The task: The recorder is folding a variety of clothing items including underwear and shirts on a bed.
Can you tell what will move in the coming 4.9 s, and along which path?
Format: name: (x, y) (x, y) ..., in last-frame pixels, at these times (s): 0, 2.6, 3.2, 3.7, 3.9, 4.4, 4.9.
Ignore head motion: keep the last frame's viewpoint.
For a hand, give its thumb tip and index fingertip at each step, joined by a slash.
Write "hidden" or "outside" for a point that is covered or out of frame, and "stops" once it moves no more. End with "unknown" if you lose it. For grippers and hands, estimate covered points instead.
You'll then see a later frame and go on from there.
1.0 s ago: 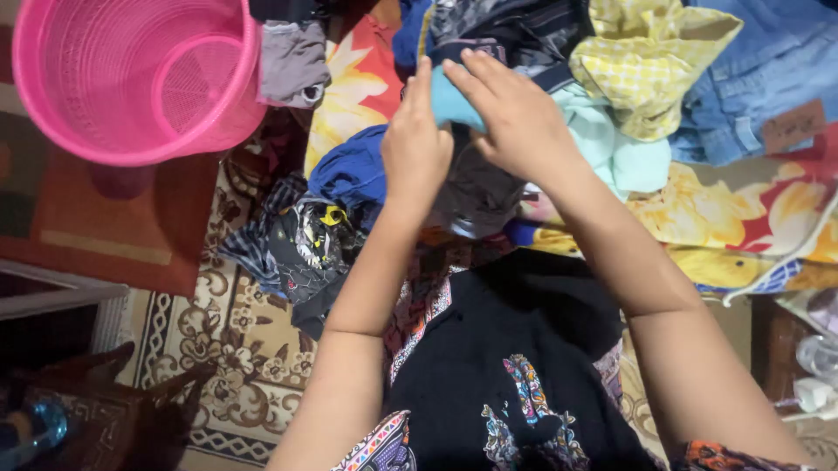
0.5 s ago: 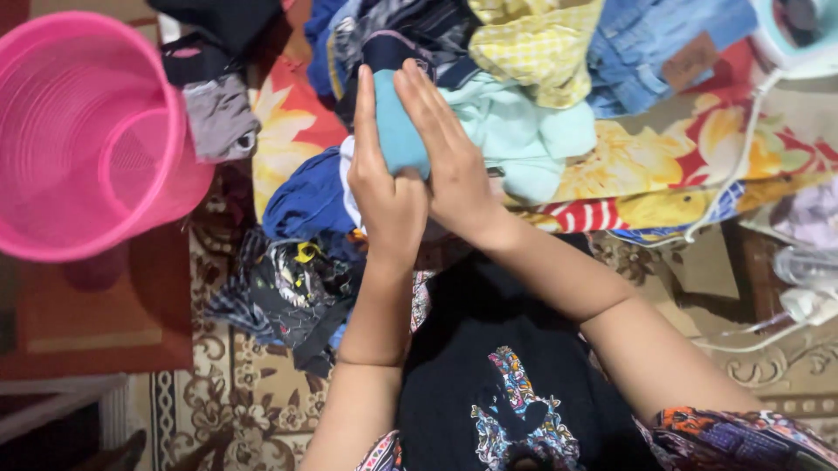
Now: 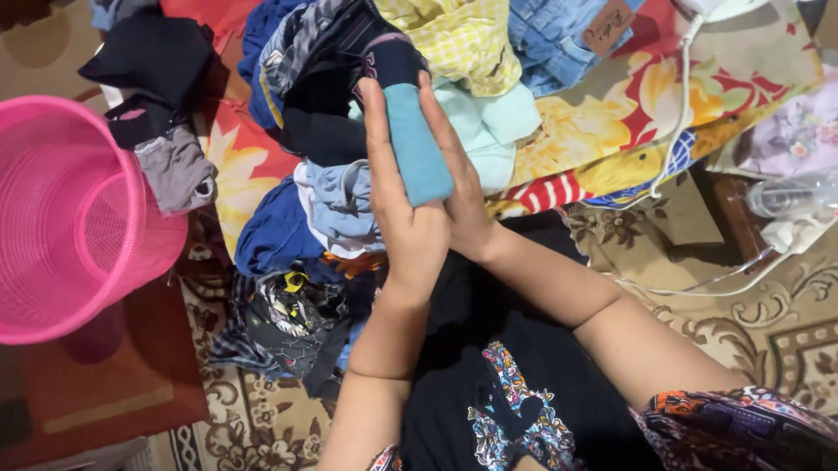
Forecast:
teal underwear with dark waistband: (412, 128) outside hidden hidden hidden hidden hidden
yellow checkered underwear: (461, 39) (461, 39) (455, 21) (494, 44) (510, 77) (440, 129) (444, 132)
left hand: (421, 169)/(374, 96) (640, 164)/(635, 118) (481, 198)/(474, 195) (395, 112)/(343, 60) (419, 133)/(397, 81) (413, 164)/(407, 148) (438, 201)/(434, 195)

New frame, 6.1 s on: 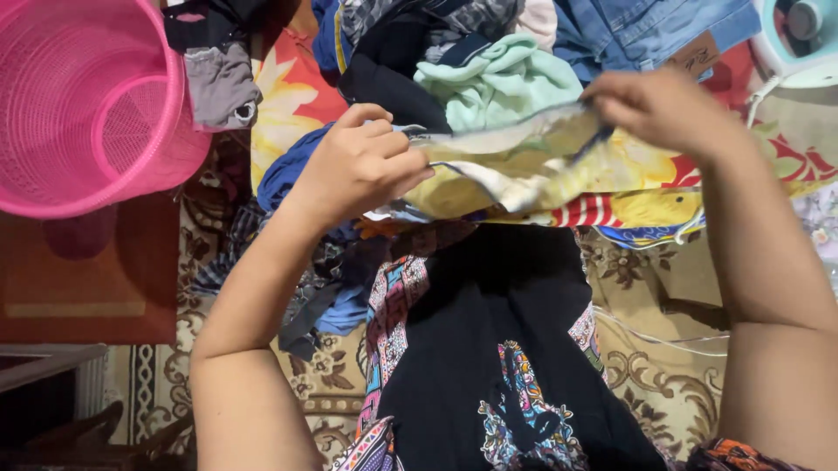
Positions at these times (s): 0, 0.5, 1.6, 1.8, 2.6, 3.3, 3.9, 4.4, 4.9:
yellow checkered underwear: (504, 164) (471, 93) (495, 31) (500, 86) (516, 120) (515, 203) (457, 151) (477, 161) (402, 22)
left hand: (428, 170)/(412, 164) (329, 110)/(312, 102) (322, 94)/(296, 91) (305, 95)/(274, 81) (276, 101)/(255, 73) (501, 155)/(524, 146) (462, 90)/(469, 72) (371, 113)/(363, 91) (292, 62)/(286, 71)
right hand: (603, 114)/(587, 95) (685, 36)/(675, 16) (737, 19)/(726, 7) (749, 12)/(735, 30) (822, 83)/(806, 49) (572, 136)/(563, 125) (519, 208)/(520, 131) (571, 150)/(576, 108) (507, 21)/outside

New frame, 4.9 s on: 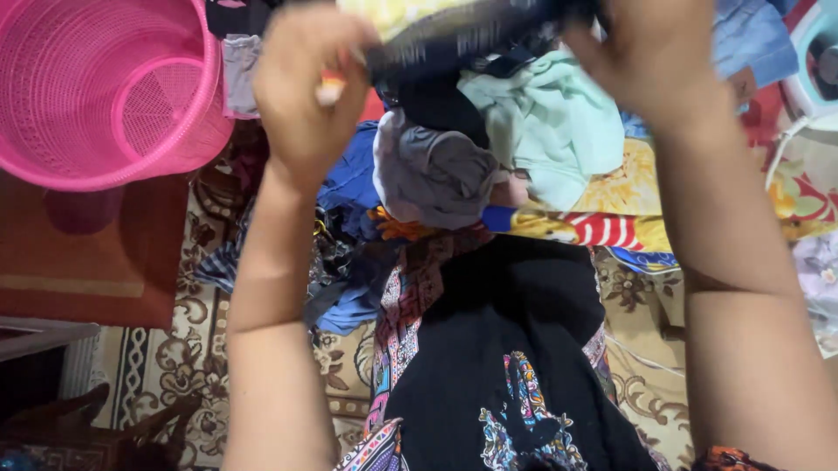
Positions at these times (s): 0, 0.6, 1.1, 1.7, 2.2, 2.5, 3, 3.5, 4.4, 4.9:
yellow checkered underwear: (452, 26) (445, 116) (430, 94) (432, 88) (429, 94) (427, 82) (448, 74) (628, 179) hidden hidden
left hand: (357, 54)/(352, 63) (420, 190)/(440, 166) (380, 106)/(381, 96) (428, 124)/(425, 98) (444, 137)/(424, 64) (439, 115)/(418, 59) (457, 99)/(430, 24) (641, 180)/(622, 82) (700, 229)/(736, 190) (677, 230)/(699, 192)
right hand: (567, 37)/(579, 15) (503, 150)/(463, 140) (482, 57)/(498, 79) (458, 113)/(439, 91) (459, 134)/(435, 64) (457, 113)/(435, 61) (459, 111)/(454, 49) (643, 184)/(603, 138) unknown

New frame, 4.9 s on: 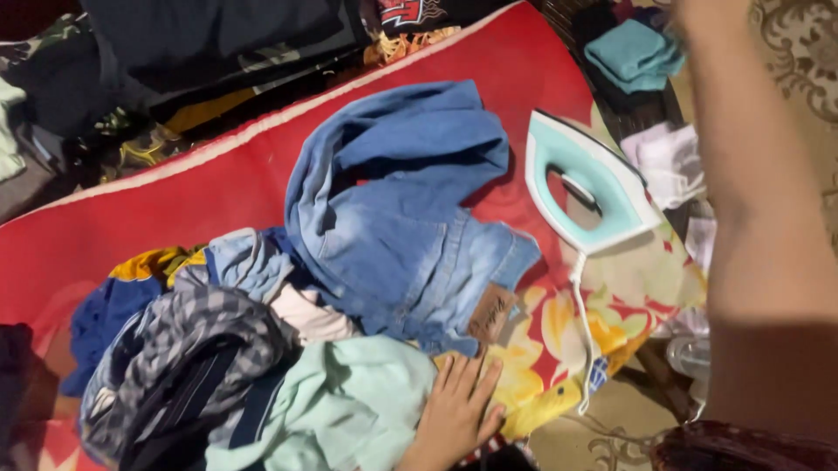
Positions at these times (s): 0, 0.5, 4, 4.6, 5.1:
grey and black plaid boxer briefs: (183, 373) (183, 373) (232, 451) (263, 374) (256, 438)
left hand: (501, 408)/(494, 362) (490, 397)/(485, 355) outside outside unknown

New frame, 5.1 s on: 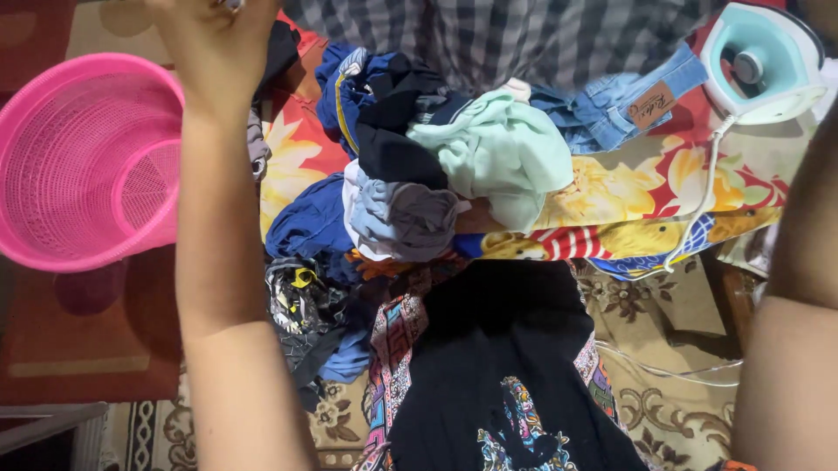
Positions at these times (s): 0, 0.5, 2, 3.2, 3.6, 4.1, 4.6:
grey and black plaid boxer briefs: (507, 79) (509, 97) (502, 116) (516, 180) (516, 186) (520, 191) (529, 193)

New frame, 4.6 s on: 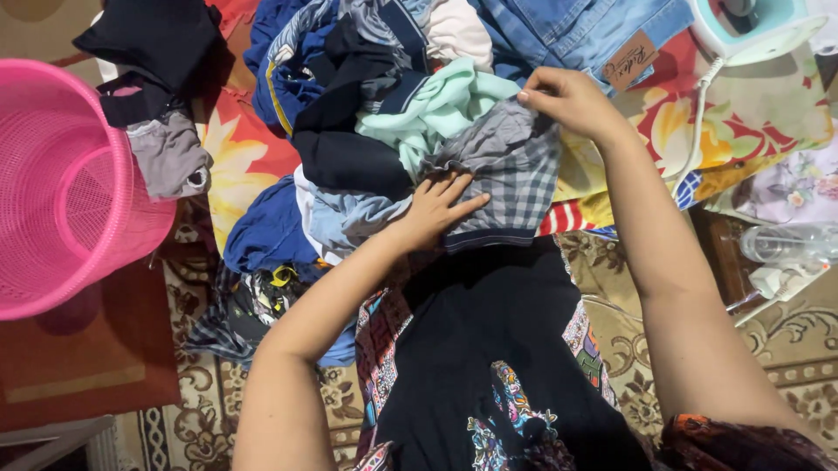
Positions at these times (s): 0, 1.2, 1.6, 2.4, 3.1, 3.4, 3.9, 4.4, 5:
grey and black plaid boxer briefs: (500, 177) (481, 178) (469, 184) (488, 152) (493, 151) (502, 147) (503, 167) (499, 149) (486, 145)
left hand: (450, 216)/(488, 193) (496, 150)/(498, 150) (467, 137)/(485, 135) (461, 129)/(477, 116) (490, 121)/(481, 115) (477, 126)/(486, 139) (500, 117)/(503, 142) (454, 105)/(467, 115) (451, 215)/(473, 196)
right hand: (520, 99)/(529, 101) (524, 149)/(531, 140) (509, 139)/(524, 151) (545, 108)/(551, 76) (554, 64)/(553, 88) (581, 65)/(573, 81) (558, 103)/(552, 115) (601, 80)/(600, 86) (517, 218)/(502, 186)

